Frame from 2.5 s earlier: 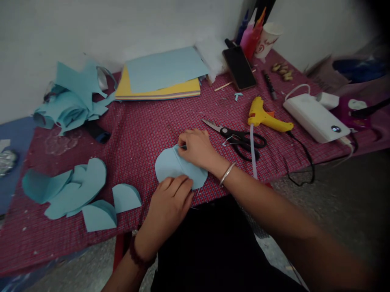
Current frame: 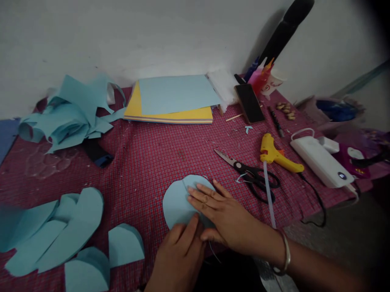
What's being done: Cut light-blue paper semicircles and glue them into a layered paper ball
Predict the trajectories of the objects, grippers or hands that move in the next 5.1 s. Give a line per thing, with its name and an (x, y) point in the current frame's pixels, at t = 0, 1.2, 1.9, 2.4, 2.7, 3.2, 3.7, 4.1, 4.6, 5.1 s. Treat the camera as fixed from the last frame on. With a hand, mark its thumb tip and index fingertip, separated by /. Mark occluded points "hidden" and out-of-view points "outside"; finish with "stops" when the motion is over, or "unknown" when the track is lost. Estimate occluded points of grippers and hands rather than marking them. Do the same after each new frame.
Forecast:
layered light-blue paper circle: (189, 203) (196, 206) (199, 215) (198, 212) (189, 212) (188, 213) (186, 206) stops
left hand: (195, 240)/(202, 238) (205, 211)/(194, 183) (191, 208)/(188, 218) (185, 204)/(182, 218) (168, 216)/(158, 231) (166, 217)/(161, 231) (206, 255)/(208, 230) (195, 255)/(198, 242) (193, 256)/(197, 246) (184, 192)/(181, 176)
right hand: (197, 239)/(186, 201) (239, 229)/(228, 202) (214, 251)/(200, 227) (222, 239)/(217, 205) (221, 234)/(209, 217) (219, 229)/(209, 215) (219, 239)/(208, 205) (188, 215)/(182, 189) (208, 271)/(190, 237) (240, 232)/(227, 223)

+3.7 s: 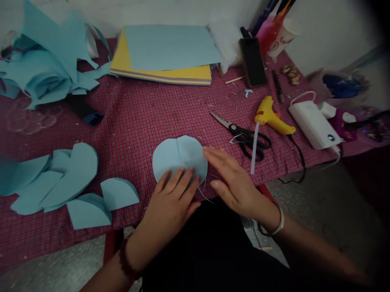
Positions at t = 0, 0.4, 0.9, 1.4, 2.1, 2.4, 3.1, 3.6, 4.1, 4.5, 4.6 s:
layered light-blue paper circle: (180, 162) (177, 164) (179, 164) (180, 166) (187, 165) (186, 167) (187, 162) (186, 161) (187, 171) (193, 169) (200, 167)
yellow hot glue gun: (271, 118) (271, 118) (271, 118) (271, 118) (271, 118) (269, 114) (352, 105) (255, 133) (270, 120) (268, 124) (268, 124)
left hand: (197, 200)/(200, 181) (187, 200)/(191, 191) (186, 200)/(190, 193) (178, 151)/(176, 137) (181, 147)/(182, 147) (176, 148)/(183, 145) (208, 200)/(208, 181) (198, 200)/(203, 182) (189, 143)/(206, 141) (178, 157)/(185, 157) (169, 168)/(174, 169)
right hand: (209, 183)/(200, 155) (182, 169)/(176, 148) (198, 208)/(183, 184) (229, 179)/(218, 172) (252, 144)/(259, 137) (269, 127)/(272, 111) (325, 124)/(309, 110) (241, 147)/(235, 139) (266, 128)/(267, 120) (287, 140)/(284, 118) (264, 164)/(256, 136)

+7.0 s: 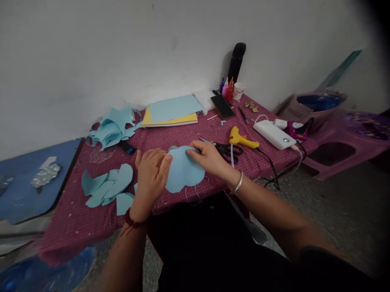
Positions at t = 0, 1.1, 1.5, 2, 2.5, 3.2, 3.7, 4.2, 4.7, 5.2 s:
layered light-blue paper circle: (183, 169) (178, 163) (181, 158) (183, 161) (187, 167) stops
yellow hot glue gun: (240, 140) (240, 140) (240, 140) (240, 140) (238, 139) (225, 141) (205, 155) (200, 154) stops
left hand: (170, 158)/(171, 163) (178, 183)/(177, 176) (175, 190)/(148, 168) (179, 173)/(186, 164) (191, 178)/(198, 171) (185, 180)/(189, 175) (208, 185)/(206, 173) (207, 184)/(206, 174) stops
right hand: (188, 153)/(193, 157) (184, 166)/(183, 164) (184, 159)/(181, 158) (189, 157)/(185, 154) (244, 145)/(239, 134) (218, 149)/(216, 151) (203, 161)/(206, 162) (197, 161)/(203, 161) (196, 159)/(201, 160) (199, 161)/(205, 160)

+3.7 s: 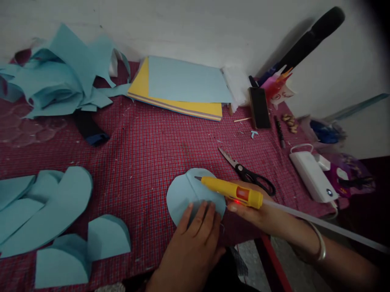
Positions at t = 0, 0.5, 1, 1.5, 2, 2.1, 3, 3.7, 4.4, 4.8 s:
yellow hot glue gun: (232, 191) (222, 186) (221, 185) (225, 186) (228, 190) (239, 195) (255, 206) (254, 213) (263, 228) (262, 242)
left hand: (226, 246)/(221, 215) (224, 243)/(221, 218) (222, 242)/(220, 220) (220, 240)/(220, 220) (218, 239)/(220, 220) (219, 240)/(220, 220) (216, 242)/(218, 221) (214, 237)/(219, 221) (205, 233)/(213, 219) (205, 234)/(212, 221)
right hand: (227, 204)/(229, 203) (216, 200)/(225, 200) (215, 196)/(222, 196) (219, 199)/(226, 198) (224, 204)/(229, 202) (231, 205)/(234, 202) (246, 216)/(256, 216) (249, 227)/(257, 226) (254, 247)/(260, 245) (254, 257)/(260, 252)

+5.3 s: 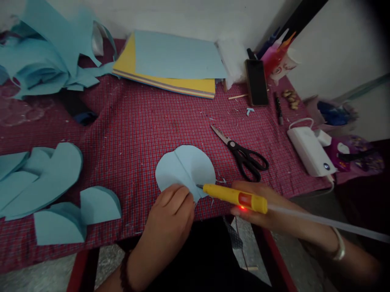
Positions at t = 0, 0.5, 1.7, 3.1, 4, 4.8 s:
yellow hot glue gun: (235, 198) (210, 172) (205, 150) (225, 175) (249, 200) (247, 177)
right hand: (229, 209)/(238, 206) (207, 185)/(213, 182) (203, 167)/(202, 165) (220, 192)/(224, 190) (241, 217)/(250, 213) (236, 195)/(240, 194)

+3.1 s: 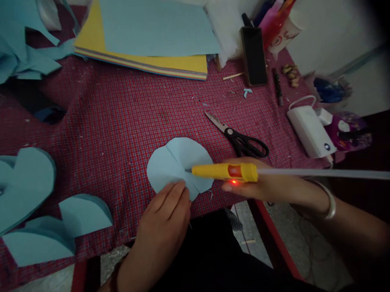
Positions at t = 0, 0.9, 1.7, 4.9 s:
yellow hot glue gun: (224, 172) (249, 196) (245, 173) (276, 143)
left hand: (185, 205)/(192, 194) (184, 203)/(194, 194) (185, 203)/(193, 193) (87, 224)/(51, 188)
right hand: (219, 187)/(224, 184) (243, 211)/(252, 206) (236, 189)/(240, 186) unknown

